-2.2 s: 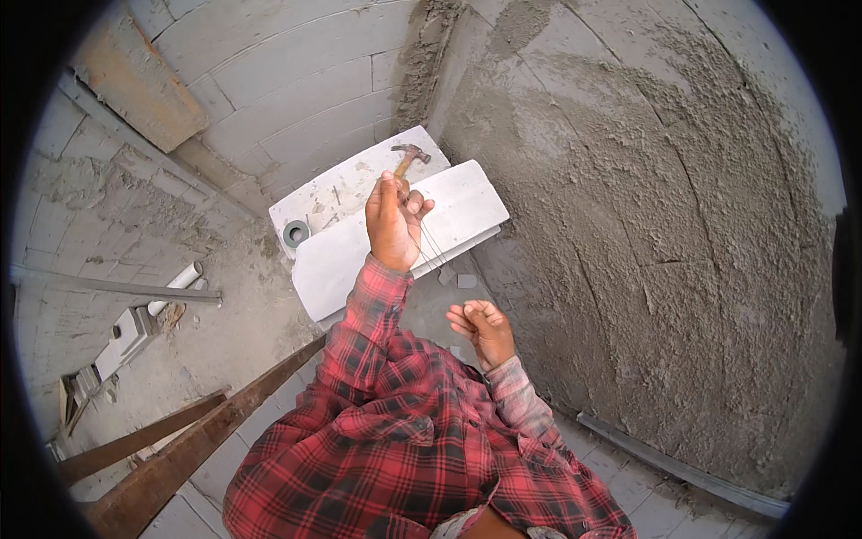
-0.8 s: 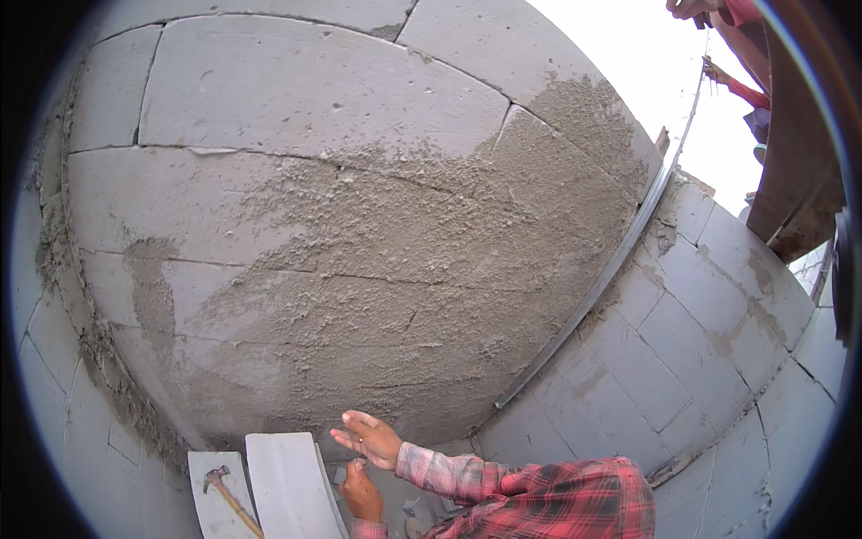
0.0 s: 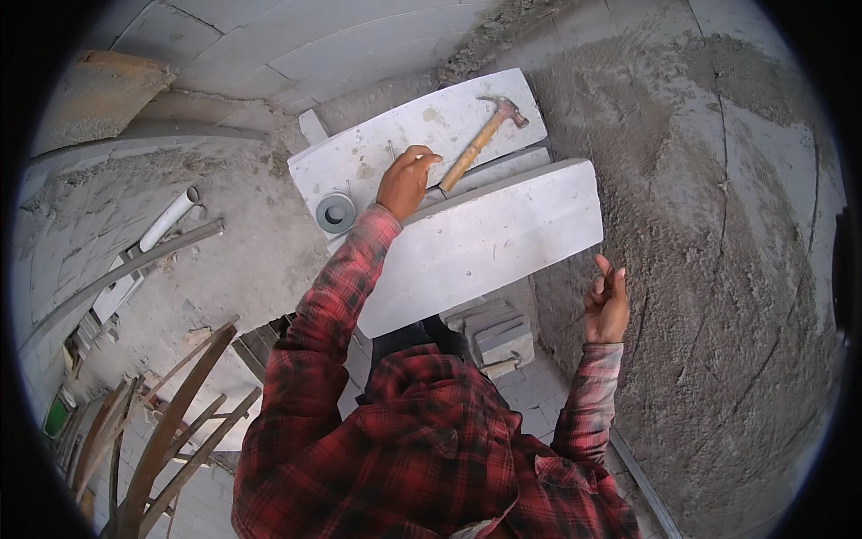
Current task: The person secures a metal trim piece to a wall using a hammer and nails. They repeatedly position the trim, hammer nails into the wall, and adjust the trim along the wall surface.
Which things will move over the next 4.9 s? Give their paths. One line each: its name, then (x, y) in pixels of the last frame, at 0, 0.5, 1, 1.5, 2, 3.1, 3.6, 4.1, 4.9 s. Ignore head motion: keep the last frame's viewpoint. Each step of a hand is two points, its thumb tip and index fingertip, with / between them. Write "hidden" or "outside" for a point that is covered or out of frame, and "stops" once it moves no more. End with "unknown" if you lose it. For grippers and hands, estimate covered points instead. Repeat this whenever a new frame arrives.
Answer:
metal nail: hidden hidden (527, 228) (609, 359) (630, 411) hidden (631, 464) (630, 463) (625, 441)
left hand: (429, 175)/(440, 165) (382, 166)/(383, 162) (516, 232)/(517, 227) (612, 364)/(622, 338) (625, 418)/(639, 407) (632, 431)/(644, 433) (630, 467)/(634, 461) (627, 465)/(628, 462) (621, 445)/(620, 442)
right hand: (621, 267)/(601, 259) (580, 291)/(564, 293) (586, 294)/(569, 287) (621, 371)/(630, 352) (633, 423)/(639, 414) (634, 440)/(636, 422) (632, 468)/(633, 459) (627, 457)/(617, 452) (620, 453)/(629, 445)

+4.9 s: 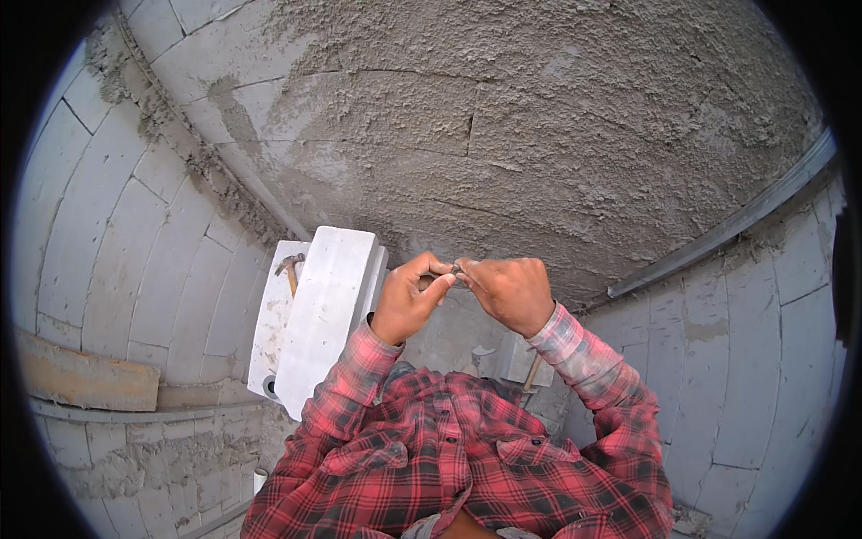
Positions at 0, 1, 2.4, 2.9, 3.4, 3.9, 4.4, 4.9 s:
metal nail: (451, 271) (534, 300) (648, 300) (645, 305) (633, 303) (630, 305) (632, 312) (641, 320)
left hand: (451, 278)/(452, 277) (532, 303)/(530, 309) (645, 300)/(647, 299) (642, 306)/(645, 308) (629, 305)/(633, 298) (624, 308)/(629, 304) (619, 316)/(636, 311) (637, 327)/(644, 320)
right hand: (462, 280)/(463, 265) (552, 315)/(553, 302) (649, 317)/(642, 313) (653, 320)/(651, 318) (635, 316)/(630, 318) (628, 315)/(627, 323) (633, 318)/(626, 314) (652, 329)/(650, 322)

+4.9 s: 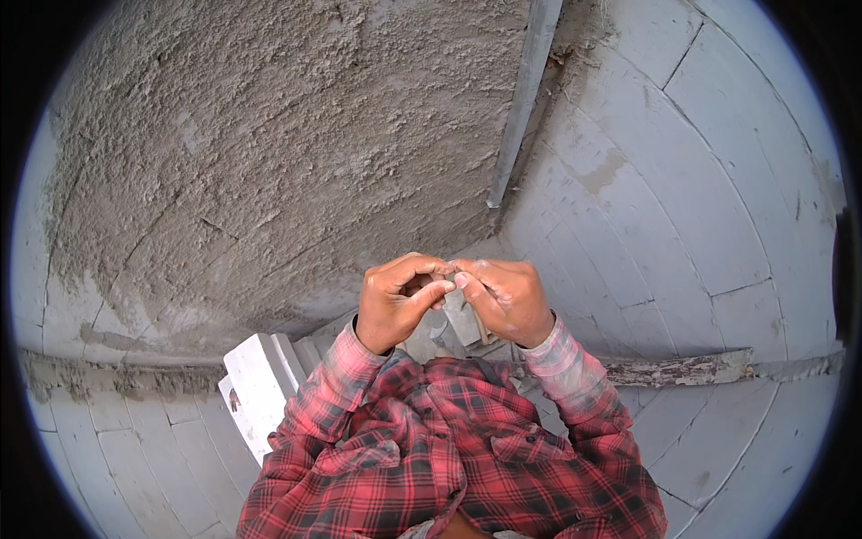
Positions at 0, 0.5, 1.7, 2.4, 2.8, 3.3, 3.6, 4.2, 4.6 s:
claw hammer with pale, dusty wooden handle: (481, 330) (481, 330) (481, 330) (481, 330) (484, 307) (466, 310) (465, 309) (531, 258) (611, 78)
metal nail: (448, 272) (473, 269) (500, 227) (518, 130) (538, 78) (586, 27) (571, 20) (567, 21) (567, 27)
thin string: hidden hidden hidden (505, 150) (530, 96) (557, 35) (536, 41) (547, 41) hidden
left hand: (448, 284)/(452, 270) (468, 282)/(477, 259) (491, 236)/(498, 225) (530, 127)/(531, 132) (531, 75)/(534, 77) (578, 23)/(583, 29) (567, 16)/(571, 17) (561, 18)/(567, 14) (560, 20)/(557, 17)
right hand: (459, 279)/(457, 269) (479, 281)/(474, 274) (501, 251)/(497, 246) (503, 195)/(512, 176) (462, 316)/(482, 313) (461, 331)/(471, 321) (468, 326)/(473, 318) (509, 269)/(508, 264) (571, 76)/(590, 80)

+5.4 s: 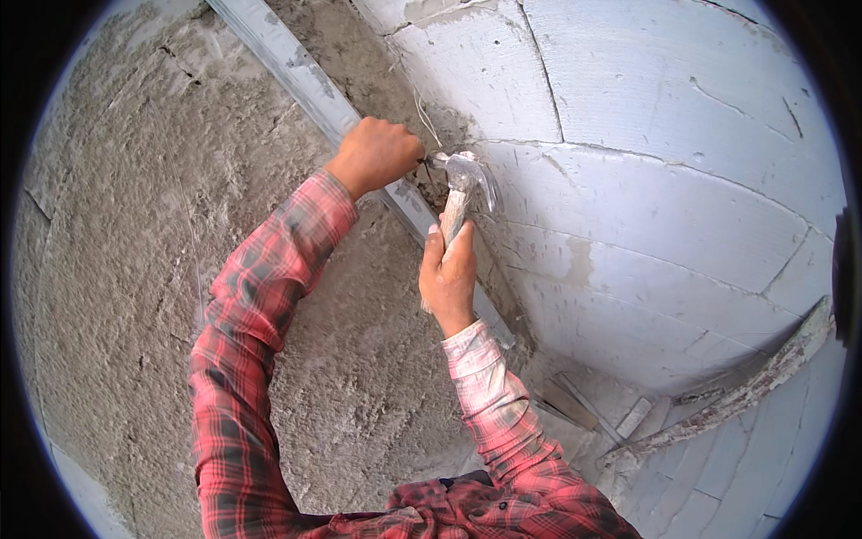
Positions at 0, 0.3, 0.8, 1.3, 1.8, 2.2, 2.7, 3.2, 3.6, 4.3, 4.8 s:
claw hammer with pale, dusty wooden handle: (455, 209) (499, 230) (457, 210) (484, 214) (477, 209) (453, 203) (544, 293) (578, 368) (555, 410) (543, 437) (552, 443)
thin string: hidden hidden hidden hidden hidden hidden hidden (416, 200) (406, 201) (397, 249) (441, 238)
left hand: (410, 162)/(403, 156) (409, 160)/(397, 159) (408, 162)/(398, 163) (400, 156)/(392, 152) (389, 125)/(394, 112) (398, 119)/(400, 106) (439, 226)/(445, 221) (409, 235)/(419, 228) (388, 234)/(396, 230) (409, 193)/(413, 201) (440, 188)/(440, 193)
right hand: (432, 231)/(446, 218) (466, 226)/(473, 215) (438, 226)/(450, 215) (457, 230)/(458, 223) (447, 222)/(452, 217) (427, 226)/(433, 220) (516, 309)/(515, 302) (557, 380)/(557, 377) (543, 422)/(549, 419) (545, 451)/(552, 437) (560, 450)/(561, 444)

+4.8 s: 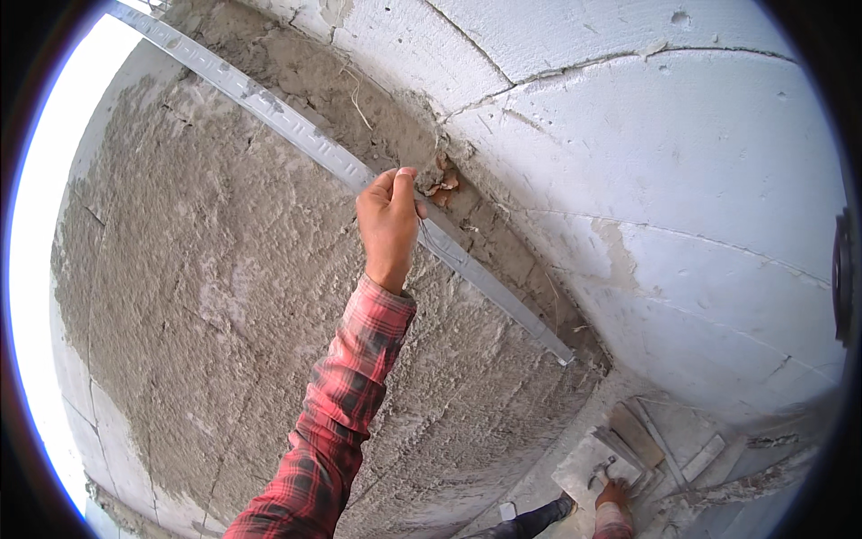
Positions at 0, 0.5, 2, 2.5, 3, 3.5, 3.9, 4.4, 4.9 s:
metal nail: hidden hidden (373, 147) (416, 185) (411, 185) (406, 185) (410, 175) (415, 179) (337, 128)
thin string: (422, 229) (431, 247) hidden hidden hidden hidden (440, 268) (426, 255) (328, 227)
left hand: (409, 174)/(420, 181) (433, 211)/(443, 213) (360, 206)/(356, 170) (344, 208)/(347, 179) (340, 208)/(340, 185) (395, 188)/(405, 177) (363, 153)/(376, 144) (402, 185)/(407, 178) (334, 127)/(336, 120)
right hand: (608, 487)/(613, 480) (405, 160)/(416, 146) (396, 142)/(425, 141) (434, 197)/(452, 210) (420, 203)/(431, 205) (418, 198)/(425, 203) (427, 198)/(438, 209) (416, 192)/(425, 205) (338, 138)/(358, 152)

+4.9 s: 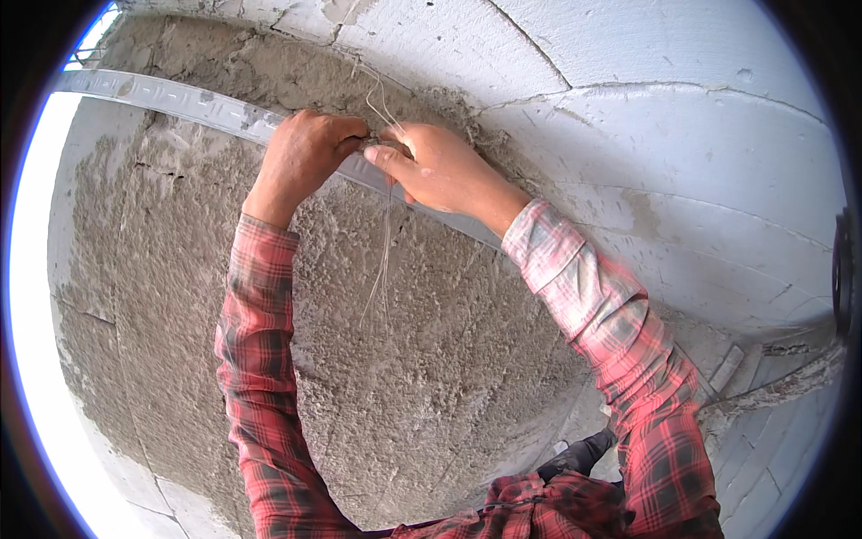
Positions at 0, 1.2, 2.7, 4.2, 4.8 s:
claw hammer with pale, dusty wooden handle: (652, 407) (652, 407) (425, 178) (435, 170) (409, 185)
left hand: (359, 140)/(360, 130) (303, 134)/(310, 119) (379, 140)/(374, 127) (363, 140)/(359, 118) (338, 151)/(332, 106)
right hand: (375, 153)/(392, 162) (584, 419)/(585, 413) (402, 209)/(426, 165) (412, 199)/(439, 164) (393, 205)/(414, 182)

